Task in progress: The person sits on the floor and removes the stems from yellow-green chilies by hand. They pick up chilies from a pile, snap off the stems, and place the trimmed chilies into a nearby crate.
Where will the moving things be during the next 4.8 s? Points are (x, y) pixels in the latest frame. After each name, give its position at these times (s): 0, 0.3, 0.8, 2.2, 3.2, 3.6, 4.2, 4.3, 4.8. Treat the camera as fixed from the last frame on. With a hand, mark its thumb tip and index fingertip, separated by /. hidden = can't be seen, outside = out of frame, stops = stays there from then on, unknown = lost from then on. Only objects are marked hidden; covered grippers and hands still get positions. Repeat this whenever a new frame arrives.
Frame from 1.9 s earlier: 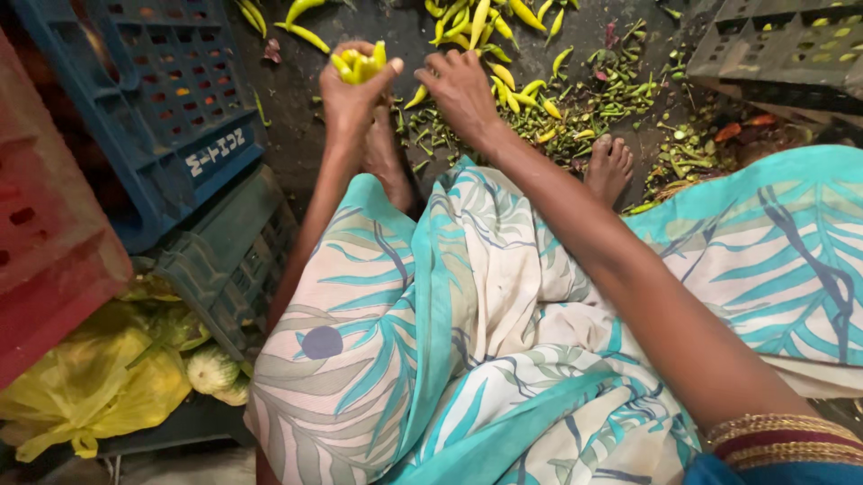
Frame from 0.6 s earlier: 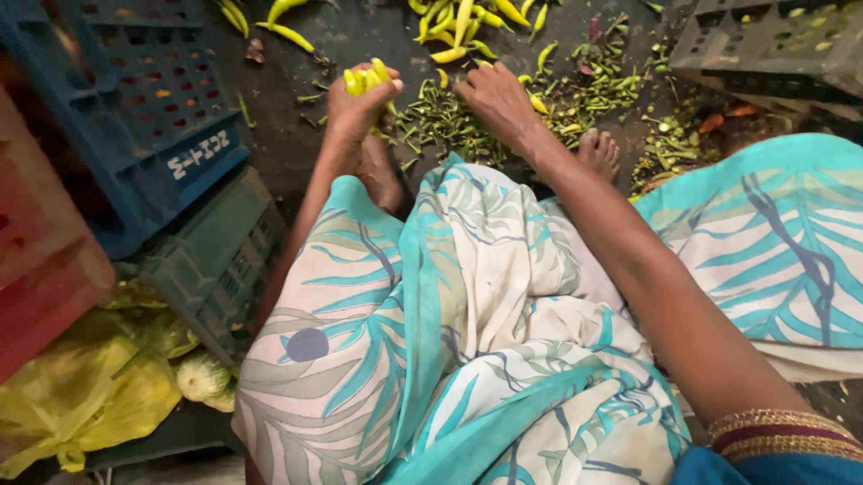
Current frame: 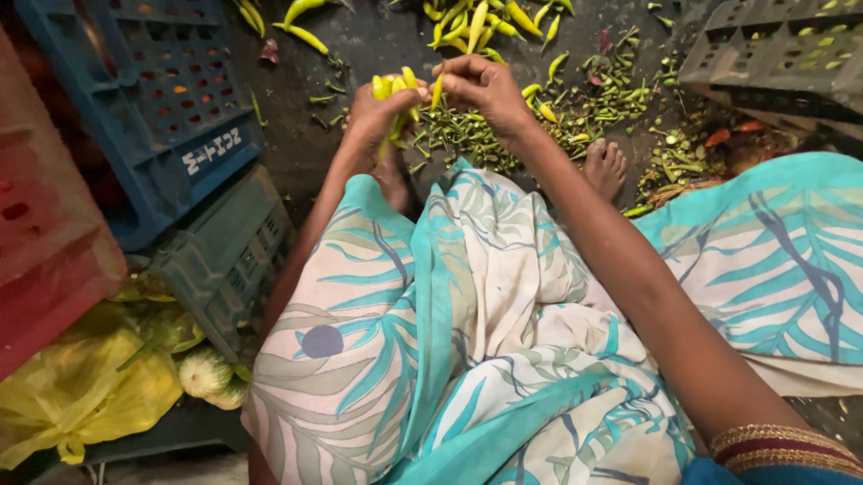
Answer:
bunch of yellow-green chilies: (395, 86) (397, 91) (379, 78) (417, 114) (433, 121) (397, 90) outside outside outside
left hand: (416, 94)/(419, 89) (429, 95)/(419, 86) (406, 86)/(392, 72) (425, 128)/(420, 106) (441, 139)/(434, 111) (430, 101)/(419, 81) outside outside unknown
right hand: (448, 76)/(441, 71) (429, 83)/(431, 77) (490, 98)/(476, 95) (484, 122)/(466, 119) (454, 95)/(456, 113) (512, 94)/(504, 89) outside outside outside

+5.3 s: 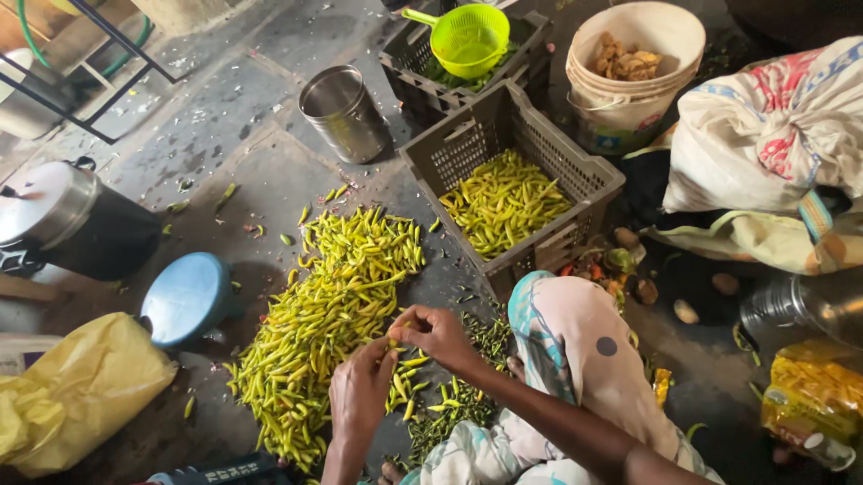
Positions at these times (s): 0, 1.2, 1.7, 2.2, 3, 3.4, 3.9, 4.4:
left hand: (387, 352)/(384, 338) (402, 484)/(398, 445) (391, 449)/(387, 439) (420, 438)/(417, 428) (404, 445)/(399, 444) (423, 445)/(421, 435) (424, 430)/(425, 425) (417, 448)/(411, 440)
right hand: (396, 331)/(396, 329) (401, 326)/(395, 327) (457, 397)/(458, 394) (440, 412)/(437, 407) (425, 380)/(433, 391) (447, 423)/(447, 418) (423, 406)/(431, 419) (451, 392)/(459, 385)

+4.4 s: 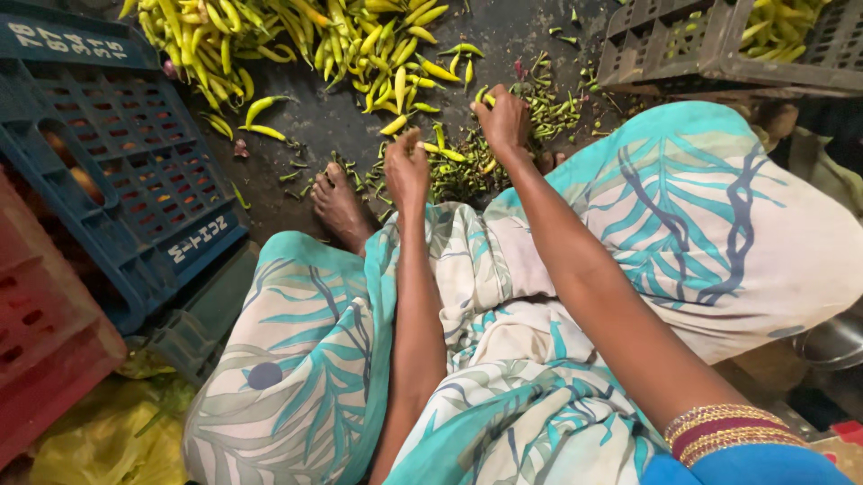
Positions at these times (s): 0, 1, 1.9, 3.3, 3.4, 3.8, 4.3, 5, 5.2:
curved green chili: (484, 96) (431, 104) (473, 113) hidden hidden hidden hidden hidden hidden
slender yellow-green chili: hidden hidden (429, 137) (429, 137) (426, 136) (415, 119) (476, 119) (452, 132) hidden
short yellow-green chili: hidden (451, 147) (451, 147) (451, 147) (451, 147) (451, 147) (451, 147) (433, 127) (422, 129)
left hand: (418, 145)/(413, 132) (420, 123)/(425, 119) (398, 146)/(394, 134) (405, 157)/(385, 141) (409, 155)/(396, 142) (421, 134)/(426, 136) (437, 160)/(429, 160) (434, 138)/(439, 139) (426, 145)/(429, 150)
right hand: (477, 102)/(489, 100) (425, 105)/(430, 118) (459, 85)/(454, 99) (442, 112)/(440, 111) (434, 129)/(434, 124) (420, 109)/(420, 114) (466, 99)/(462, 111) (438, 113)/(437, 120) (450, 108)/(456, 112)

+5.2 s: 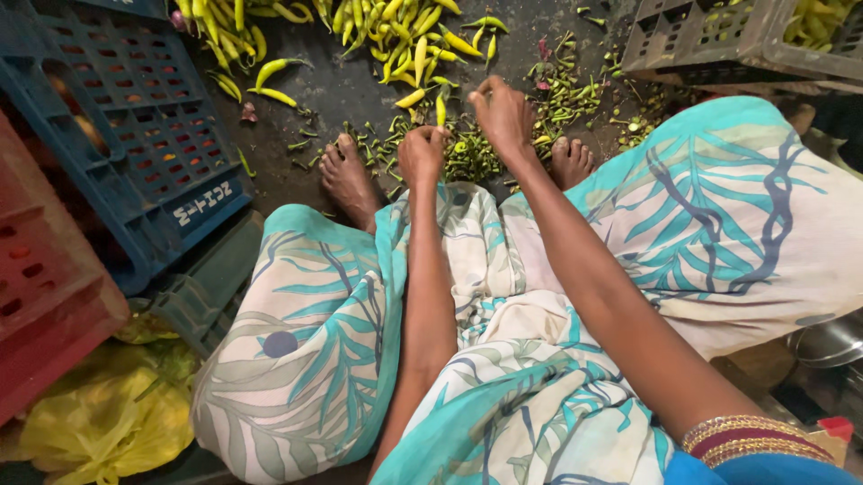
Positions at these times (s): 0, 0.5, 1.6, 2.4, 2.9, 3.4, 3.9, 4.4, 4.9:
handful of yellow-green chilies: (413, 44) (413, 44) (405, 68) (421, 94) (406, 114) stops
plump yellow-green chili: hidden hidden hidden hidden (453, 70) (528, 42) (483, 93) hidden hidden
left hand: (442, 128)/(444, 134) (445, 152)/(439, 150) (398, 116)/(395, 106) (400, 127)/(400, 115) (442, 105)/(455, 102) (463, 105)/(477, 106) (425, 124)/(422, 114) (408, 133)/(409, 122) (424, 116)/(419, 122)
right hand: (470, 92)/(476, 98) (482, 50)/(479, 51) (438, 77)/(418, 52) (455, 81)/(430, 65) (448, 81)/(461, 51) (526, 31)/(515, 37) (474, 102)/(480, 96) (468, 116)/(464, 99) (440, 122)/(436, 115)

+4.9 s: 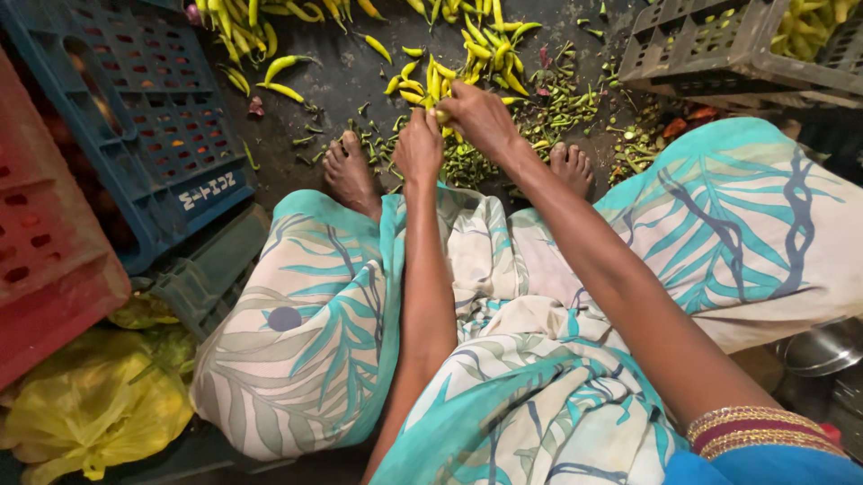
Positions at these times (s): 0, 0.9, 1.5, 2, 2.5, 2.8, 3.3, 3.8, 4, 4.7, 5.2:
plump yellow-green chili: hidden (470, 95) (474, 90) (473, 78) (492, 78) hidden hidden hidden hidden hidden hidden
cluster of yellow-green chilies: hidden hidden hidden hidden hidden hidden hidden outside outside (426, 61) (426, 61)
left hand: (433, 111)/(428, 118) (420, 143)/(405, 133) (438, 101)/(437, 92) (433, 95)/(437, 99) (400, 122)/(390, 112) (437, 121)/(432, 111) (414, 84)/(425, 77) (404, 95)/(396, 83) (394, 89)/(391, 78) (406, 91)/(410, 82) (407, 48)/(418, 48)
right hand: (450, 119)/(446, 111) (450, 108)/(462, 103) (454, 108)/(456, 97) (441, 98)/(447, 94) (468, 90)/(476, 74) (457, 115)/(460, 106) unknown

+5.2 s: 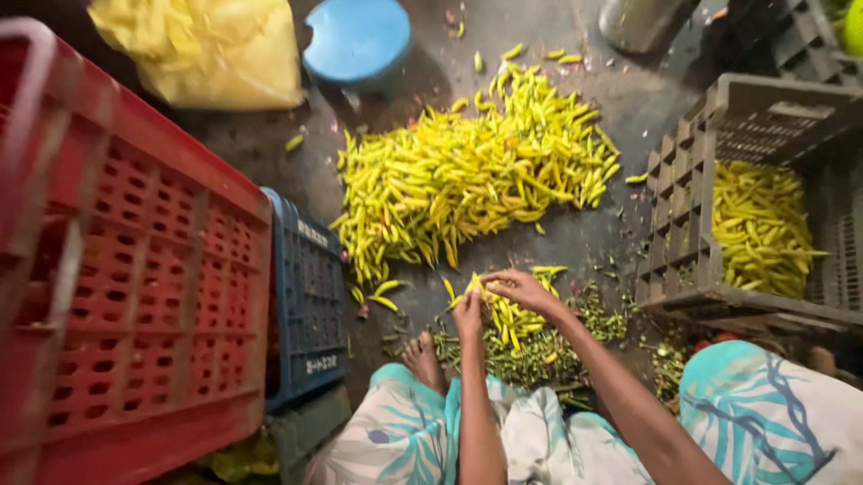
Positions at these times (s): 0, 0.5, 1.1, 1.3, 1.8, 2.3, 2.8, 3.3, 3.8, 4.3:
pale yellow chili: hidden hidden hidden hidden hidden (500, 307) (500, 306) (499, 279) (491, 278) hidden
left hand: (477, 285)/(485, 285) (501, 295)/(506, 296) (460, 302)/(454, 292) (477, 309)/(475, 302) (502, 308)/(505, 305) (482, 301)/(493, 295) (489, 298)/(487, 309) (483, 278)/(491, 292) (470, 276)/(481, 293) (449, 309)/(442, 303)
right hand: (489, 289)/(487, 282) (499, 268)/(498, 279) (506, 302)/(498, 286) (511, 297)/(513, 293) (505, 289)/(508, 292) (506, 300)/(497, 306) (495, 312)/(501, 309) (502, 289)/(502, 293) (496, 282)/(494, 278) (546, 283)/(553, 293)

